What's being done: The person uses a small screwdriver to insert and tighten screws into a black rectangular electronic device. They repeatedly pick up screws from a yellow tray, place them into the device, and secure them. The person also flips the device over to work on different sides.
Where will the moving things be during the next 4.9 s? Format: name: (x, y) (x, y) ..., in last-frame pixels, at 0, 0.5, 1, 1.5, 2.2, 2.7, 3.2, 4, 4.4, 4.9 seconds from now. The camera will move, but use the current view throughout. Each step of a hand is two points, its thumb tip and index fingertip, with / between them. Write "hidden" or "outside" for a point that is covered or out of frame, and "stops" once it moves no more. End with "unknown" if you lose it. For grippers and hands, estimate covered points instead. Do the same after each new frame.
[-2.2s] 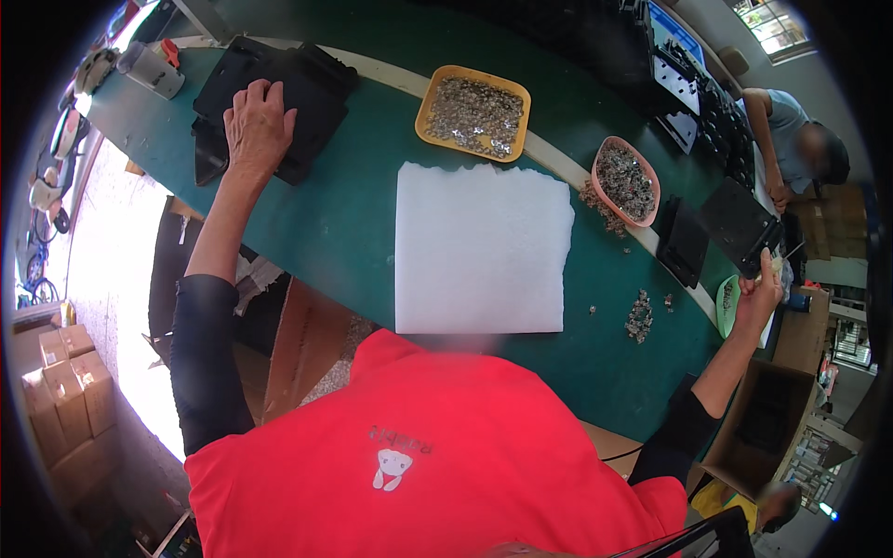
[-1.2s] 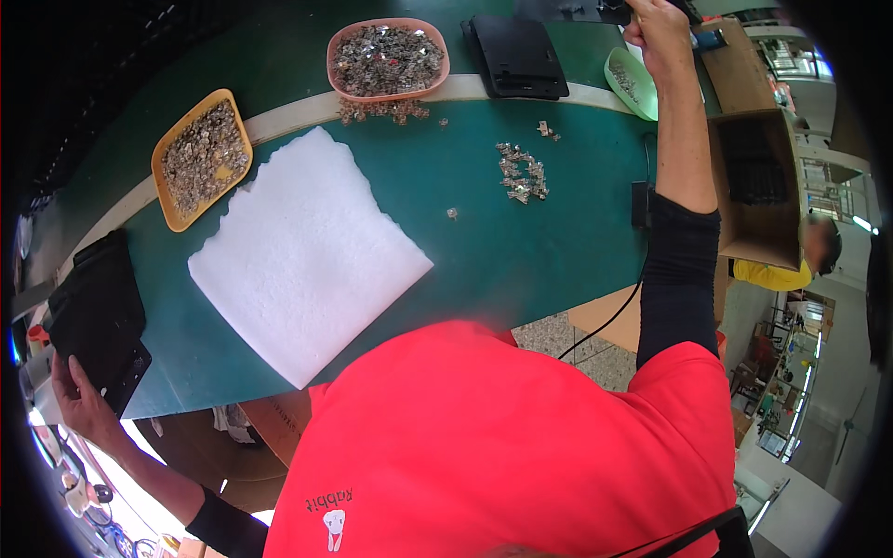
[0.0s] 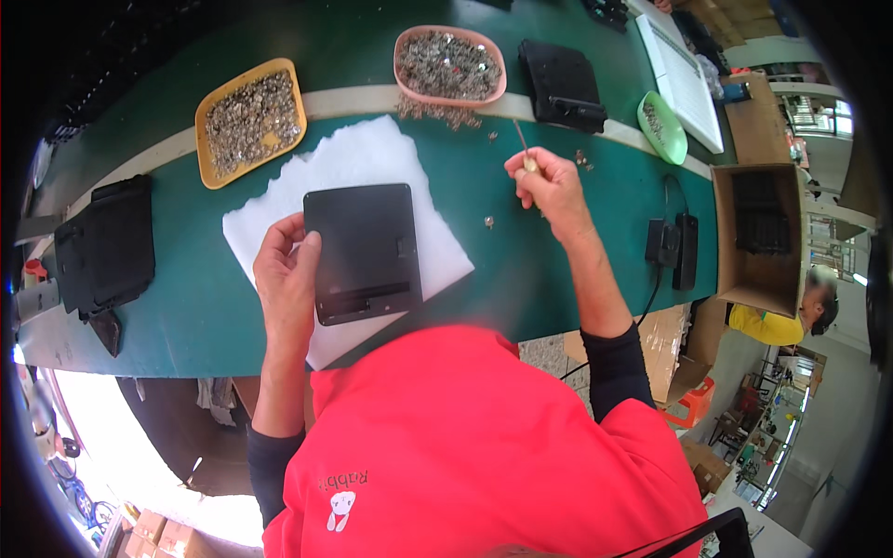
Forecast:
black rectangular plastic panel: (363, 252) (368, 240) (374, 240) (375, 243) (362, 206) (383, 267) (381, 257) stops
small screwdriver with yellowish handle: (529, 160) (532, 199) (567, 175) (550, 159) (499, 177) (506, 182) (446, 191) (385, 171) (404, 177) (403, 176)
left hand: (312, 233)/(308, 215) (318, 232)/(302, 202) (328, 239)/(313, 206) (326, 239)/(319, 206) (316, 217)/(299, 188) (410, 215)/(414, 208) (351, 254)/(342, 228) (363, 239)/(337, 205) stops
right hand: (518, 166)/(510, 163) (522, 194)/(520, 187) (555, 176)/(557, 166) (532, 161)/(539, 159) (468, 197)/(466, 199) (476, 191)/(474, 194) (411, 212)/(418, 214) (367, 180)/(381, 179) (385, 188)/(401, 182) (378, 186)/(392, 184)

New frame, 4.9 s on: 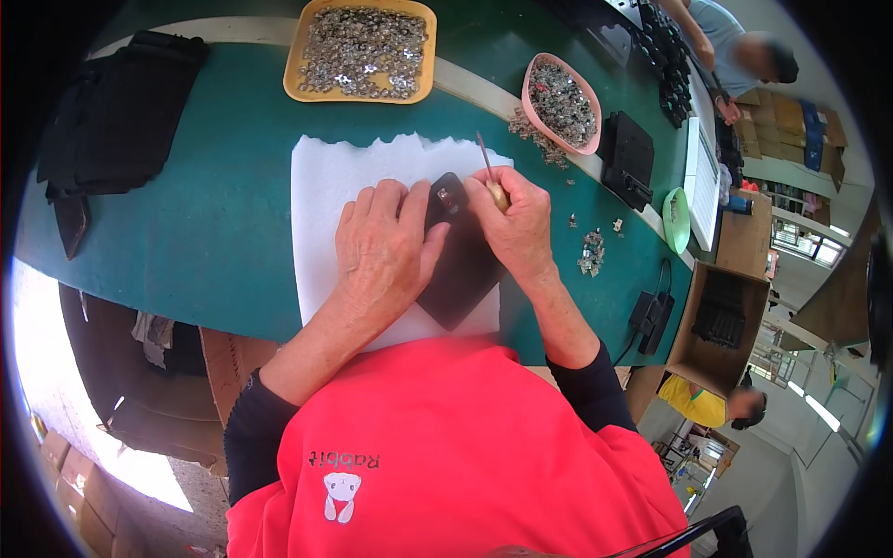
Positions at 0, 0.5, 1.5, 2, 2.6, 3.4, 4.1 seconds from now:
small screwdriver with yellowish handle: (494, 186) (468, 193) (488, 179) (473, 177) (478, 170) (482, 174) (482, 212)
right hand: (468, 184)/(476, 187) (453, 198)/(468, 198) (473, 187)/(476, 185) (463, 183)/(474, 183) (456, 181)/(465, 186) (459, 192)/(466, 193) (488, 220)/(478, 196)

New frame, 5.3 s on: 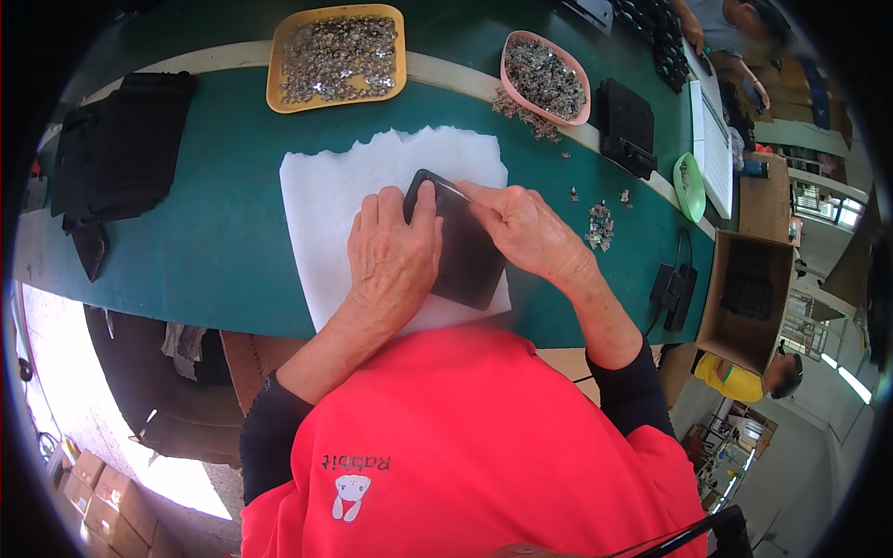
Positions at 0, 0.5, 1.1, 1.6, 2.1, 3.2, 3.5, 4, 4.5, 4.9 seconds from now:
black rectangular plastic panel: (449, 241) (456, 236) (449, 236) (448, 239) (449, 244) (461, 225) stops
small screwdriver with yellowish handle: (467, 198) (463, 188) (453, 185) (445, 185) (445, 188) (444, 176) (461, 171) (447, 176) (446, 168) (457, 171)
left hand: (428, 225)/(429, 184) (434, 218)/(424, 181) (431, 217)/(408, 174) (432, 218)/(411, 173) (431, 221)/(412, 174) (434, 209)/(414, 169) (435, 208)/(413, 170) (436, 213)/(415, 173) (435, 207)/(412, 170) (435, 206)/(412, 170)
right hand: (479, 207)/(463, 183) (473, 196)/(470, 196) (487, 211)/(462, 178) (487, 212)/(453, 174) (483, 217)/(452, 174) (466, 185)/(465, 184) stops

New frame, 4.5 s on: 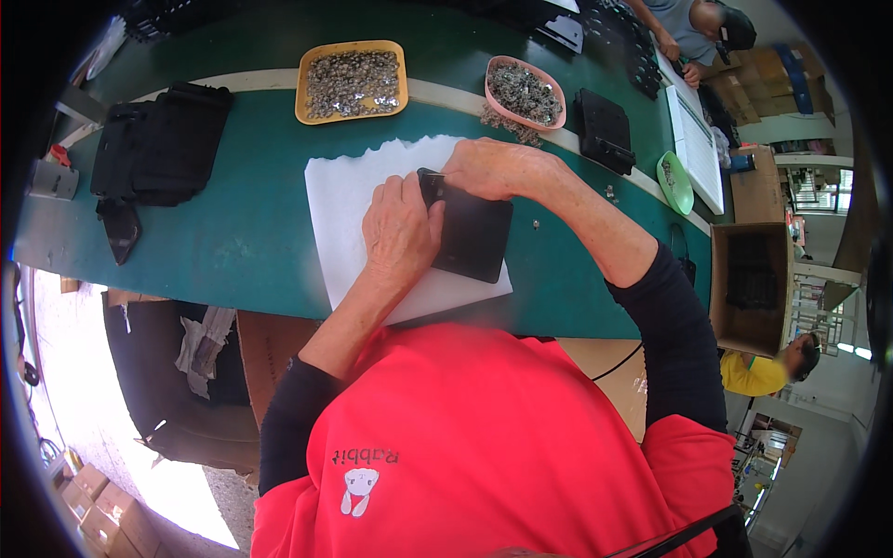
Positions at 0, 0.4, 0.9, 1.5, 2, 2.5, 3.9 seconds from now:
black rectangular plastic panel: (459, 225) (460, 227) (457, 233) (460, 231) (461, 234) (459, 231) (426, 259)
small screwdriver with yellowish handle: (444, 174) (453, 176) (449, 184) (460, 182) (453, 184) (460, 186) (553, 167)
left hand: (436, 207)/(415, 175) (436, 206)/(415, 175) (436, 210)/(415, 178) (436, 210)/(414, 177) (437, 212)/(416, 176) (437, 209)/(415, 176) (354, 106)/(354, 108)
right hand: (459, 182)/(464, 186) (461, 181)/(459, 188) (470, 193)/(458, 187) (473, 185)/(458, 186) (481, 192)/(461, 186) (470, 197)/(460, 188) (544, 167)/(546, 162)

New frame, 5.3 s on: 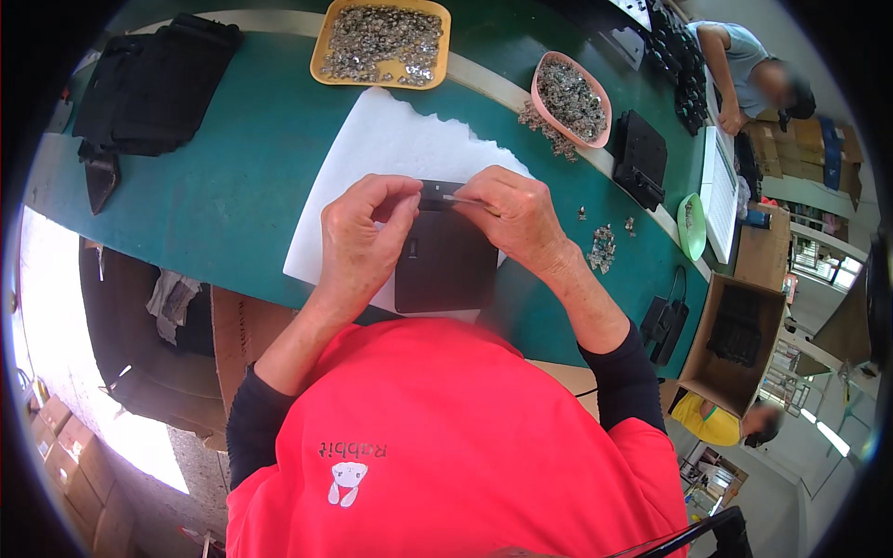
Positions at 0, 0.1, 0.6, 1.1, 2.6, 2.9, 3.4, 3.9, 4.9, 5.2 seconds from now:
small screwdriver with yellowish handle: (472, 202) (471, 203) (494, 190) (496, 179) (486, 172) (487, 167) (477, 157) (475, 170) (471, 258) (476, 249)
left hand: (414, 199)/(415, 186) (413, 201)/(417, 188) (418, 202)/(423, 192) (418, 203)/(424, 193) (415, 203)/(423, 193) (406, 201)/(411, 189) (396, 200)/(394, 187) (398, 204)/(392, 187) (436, 264)/(437, 261) (420, 247)/(417, 251)
right hand: (464, 204)/(465, 192) (464, 203)/(464, 193) (469, 199)/(469, 187) (468, 196)/(471, 184) (467, 195)/(476, 184) (461, 198)/(473, 184) (461, 200)/(474, 183) (453, 193)/(456, 176) (450, 266)/(461, 257) (456, 254)/(466, 244)

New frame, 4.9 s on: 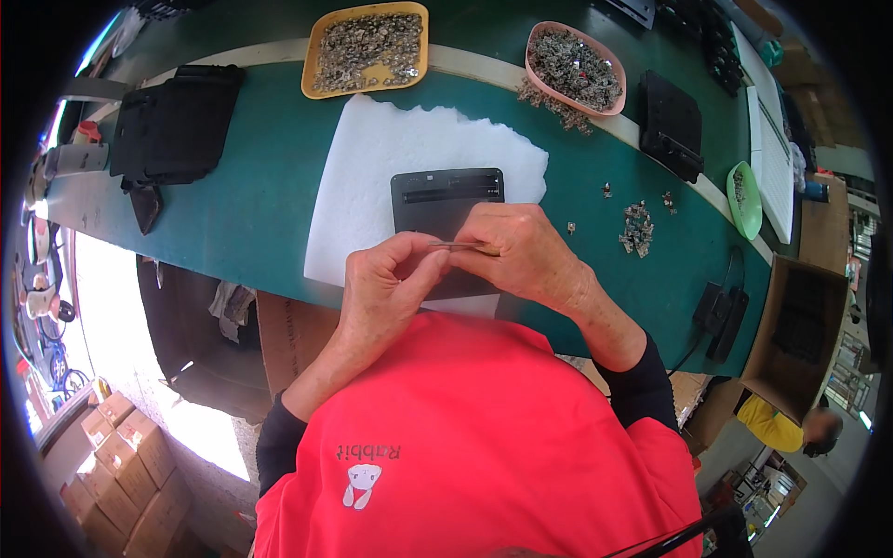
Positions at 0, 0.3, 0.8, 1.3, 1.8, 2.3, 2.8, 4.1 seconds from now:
black rectangular plastic panel: (446, 226) (446, 226) (448, 235) (444, 244) (445, 246) (439, 244) (440, 242) (450, 247)
small screwdriver with yellowish handle: (477, 247) (481, 238) (490, 175) (481, 191) (481, 193) (487, 190) (476, 203) hidden
left hand: (440, 255)/(444, 252) (423, 240)/(422, 244) (392, 196)/(386, 203) (393, 197)/(381, 202) (395, 201)/(381, 208) (388, 193)/(379, 194) (405, 190)/(388, 192) (439, 203)/(442, 173)
right hand: (456, 257)/(467, 247) (459, 244)/(470, 233) (477, 180)/(485, 166) (473, 195)/(481, 189) (476, 197)/(483, 191) (486, 192)/(486, 176) (500, 218)/(485, 199) (501, 230)/(496, 223)

